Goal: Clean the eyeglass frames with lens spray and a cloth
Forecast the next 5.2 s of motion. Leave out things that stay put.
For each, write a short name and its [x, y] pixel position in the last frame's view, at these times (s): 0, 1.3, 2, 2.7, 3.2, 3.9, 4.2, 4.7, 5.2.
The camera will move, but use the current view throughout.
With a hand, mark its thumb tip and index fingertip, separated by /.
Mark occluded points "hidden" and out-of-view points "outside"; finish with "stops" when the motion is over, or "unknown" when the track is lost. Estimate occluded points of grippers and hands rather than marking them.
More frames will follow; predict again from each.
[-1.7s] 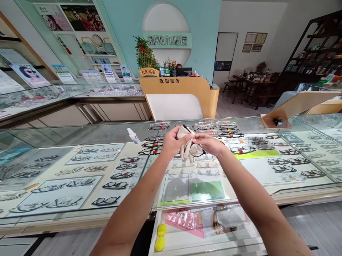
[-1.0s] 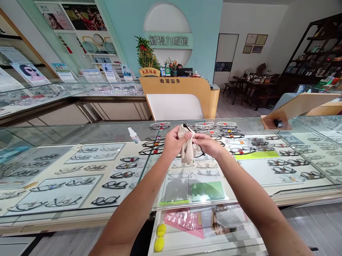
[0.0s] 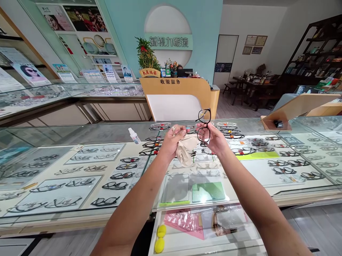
black-framed eyeglasses: [204, 125] [190, 134] [198, 137] [185, 80] [185, 80] [188, 84] [189, 86] [181, 85] [182, 87]
beige cleaning cloth: [185, 149] [163, 131] [157, 119] [145, 96] [142, 97] [148, 98] [150, 98] [144, 95] [146, 95]
left hand: [189, 132]/[176, 135] [173, 124]/[170, 127] [197, 142]/[190, 122] [181, 88]/[150, 65] [176, 90]/[155, 68] [174, 95]/[160, 80] [175, 96]/[163, 82] [175, 93]/[152, 75] [179, 95]/[155, 74]
right hand: [206, 123]/[204, 127] [189, 134]/[191, 138] [198, 135]/[202, 140] [201, 97]/[218, 69] [205, 95]/[215, 75] [204, 95]/[212, 76] [203, 95]/[211, 75] [201, 98]/[203, 84] [201, 98]/[203, 89]

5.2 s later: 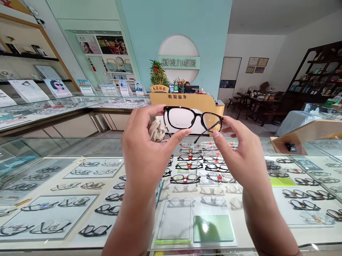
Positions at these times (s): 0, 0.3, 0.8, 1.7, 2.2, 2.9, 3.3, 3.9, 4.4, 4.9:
black-framed eyeglasses: [193, 119] [193, 120] [197, 117] [195, 110] [206, 117] [207, 118] [204, 120] [202, 120] [204, 112] [207, 115]
beige cleaning cloth: [156, 130] [157, 131] [159, 129] [163, 127] [171, 131] [171, 130] [166, 133] [168, 133] [184, 153] [192, 166]
left hand: [190, 128]/[167, 108] [192, 128]/[170, 109] [191, 127]/[170, 107] [193, 123]/[165, 97] [202, 129]/[175, 103] [205, 129]/[178, 104] [205, 128]/[174, 107] [205, 129]/[172, 104] [187, 111]/[185, 109] [197, 111]/[205, 131]
right hand: [213, 132]/[214, 119] [214, 133]/[212, 123] [217, 131]/[222, 112] [227, 128]/[231, 103] [243, 112]/[238, 110] [242, 113]/[237, 116] [236, 113]/[231, 119] [231, 113]/[227, 119] [225, 120]/[220, 116] [209, 130]/[206, 127]

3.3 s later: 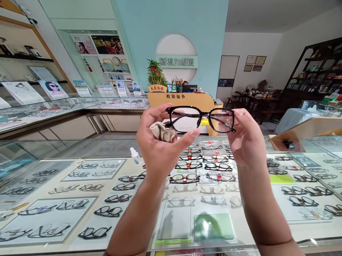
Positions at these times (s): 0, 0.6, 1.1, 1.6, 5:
black-framed eyeglasses: [202, 119] [199, 119] [201, 112] [204, 114] [188, 145]
beige cleaning cloth: [163, 133] [165, 133] [182, 153] [191, 166] outside
left hand: [202, 127]/[171, 107] [202, 129]/[169, 104] [184, 110]/[182, 109] [195, 111]/[203, 130] unknown
right hand: [234, 111]/[229, 118] [228, 112]/[224, 117] [222, 119]/[218, 114] [207, 130]/[204, 126] [191, 147]/[192, 145]

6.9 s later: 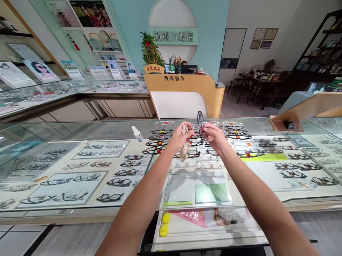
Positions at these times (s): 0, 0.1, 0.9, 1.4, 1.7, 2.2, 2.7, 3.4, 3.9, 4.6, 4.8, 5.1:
black-framed eyeglasses: [201, 127] [202, 127] [200, 129] [202, 128] [199, 131] [199, 131] [201, 131] [201, 127] [211, 122] [216, 118] stops
beige cleaning cloth: [184, 145] [184, 145] [184, 147] [184, 147] [183, 149] [182, 149] [181, 146] [181, 149] [181, 150] [161, 143] [160, 144] [157, 143]
small white spray bottle: [137, 134] [137, 134] [137, 134] [137, 134] [137, 134] [137, 134] [137, 134] [137, 134] [137, 134] [136, 132] [135, 131] [134, 127]
left hand: [197, 132]/[191, 127] [198, 132]/[191, 128] [196, 133]/[194, 129] [197, 133]/[194, 129] [201, 133]/[196, 132] [199, 133]/[195, 134] [178, 120]/[177, 121] [200, 132]/[192, 135] [188, 127]/[185, 129] [141, 123]/[134, 126] [141, 124]/[137, 126] [142, 122]/[134, 123]
right hand: [202, 129]/[205, 126] [203, 129]/[206, 127] [200, 129]/[202, 129] [201, 129]/[203, 132] [199, 131]/[201, 135] [199, 131]/[202, 133] [203, 131]/[205, 132] [204, 128]/[202, 130] [212, 121]/[211, 121] [218, 118]/[218, 119] stops

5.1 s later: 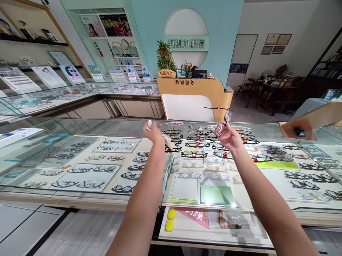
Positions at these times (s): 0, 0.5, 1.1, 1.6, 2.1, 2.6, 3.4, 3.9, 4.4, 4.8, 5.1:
black-framed eyeglasses: [224, 122] [224, 123] [220, 124] [218, 127] [210, 132] [215, 127] stops
beige cleaning cloth: [168, 142] [179, 141] [188, 144] [192, 147] [188, 149] hidden hidden hidden [167, 135] [203, 135] [208, 143]
small white spray bottle: [149, 126] [184, 120] [189, 126] [194, 125] [196, 129] [200, 132] [148, 125] [152, 132] [153, 132] stops
left hand: [156, 122]/[150, 122] [182, 115]/[180, 114] [191, 119]/[186, 119] [201, 126]/[196, 124] [199, 122]/[197, 131] [207, 131]/[201, 136] [153, 126]/[149, 126] [159, 131]/[153, 129] [162, 117]/[154, 110] [205, 126]/[199, 123] [211, 127]/[201, 131]
right hand: [225, 122]/[225, 124] [225, 124]/[224, 125] [222, 125]/[221, 127] [220, 126]/[219, 130] [208, 134]/[210, 137] [216, 127]/[217, 132] [218, 126]/[218, 129] stops

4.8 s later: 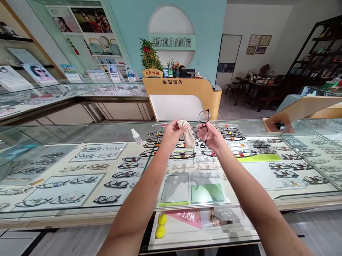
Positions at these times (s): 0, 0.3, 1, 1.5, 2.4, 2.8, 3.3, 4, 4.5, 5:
black-framed eyeglasses: [204, 124] [201, 126] [205, 124] [205, 124] [200, 124] [200, 125] [199, 125] [198, 127] [192, 133] [193, 135]
beige cleaning cloth: [188, 135] [194, 143] [199, 138] [197, 140] [199, 136] [198, 137] [196, 136] [187, 128] [185, 130] [190, 132]
left hand: [189, 126]/[184, 123] [195, 126]/[187, 131] [204, 132]/[196, 130] [204, 132]/[197, 136] [205, 132]/[203, 130] [199, 127]/[200, 131] [203, 132]/[200, 129] [181, 119]/[187, 123] [184, 122]/[189, 124] [197, 136]/[192, 128]
right hand: [205, 122]/[204, 126] [203, 124]/[204, 128] [204, 124]/[204, 127] [204, 124]/[204, 127] [202, 123]/[201, 127] [202, 124]/[201, 128] [200, 124]/[200, 128] [200, 127]/[202, 130] [194, 134]/[196, 137] [194, 132]/[196, 136]

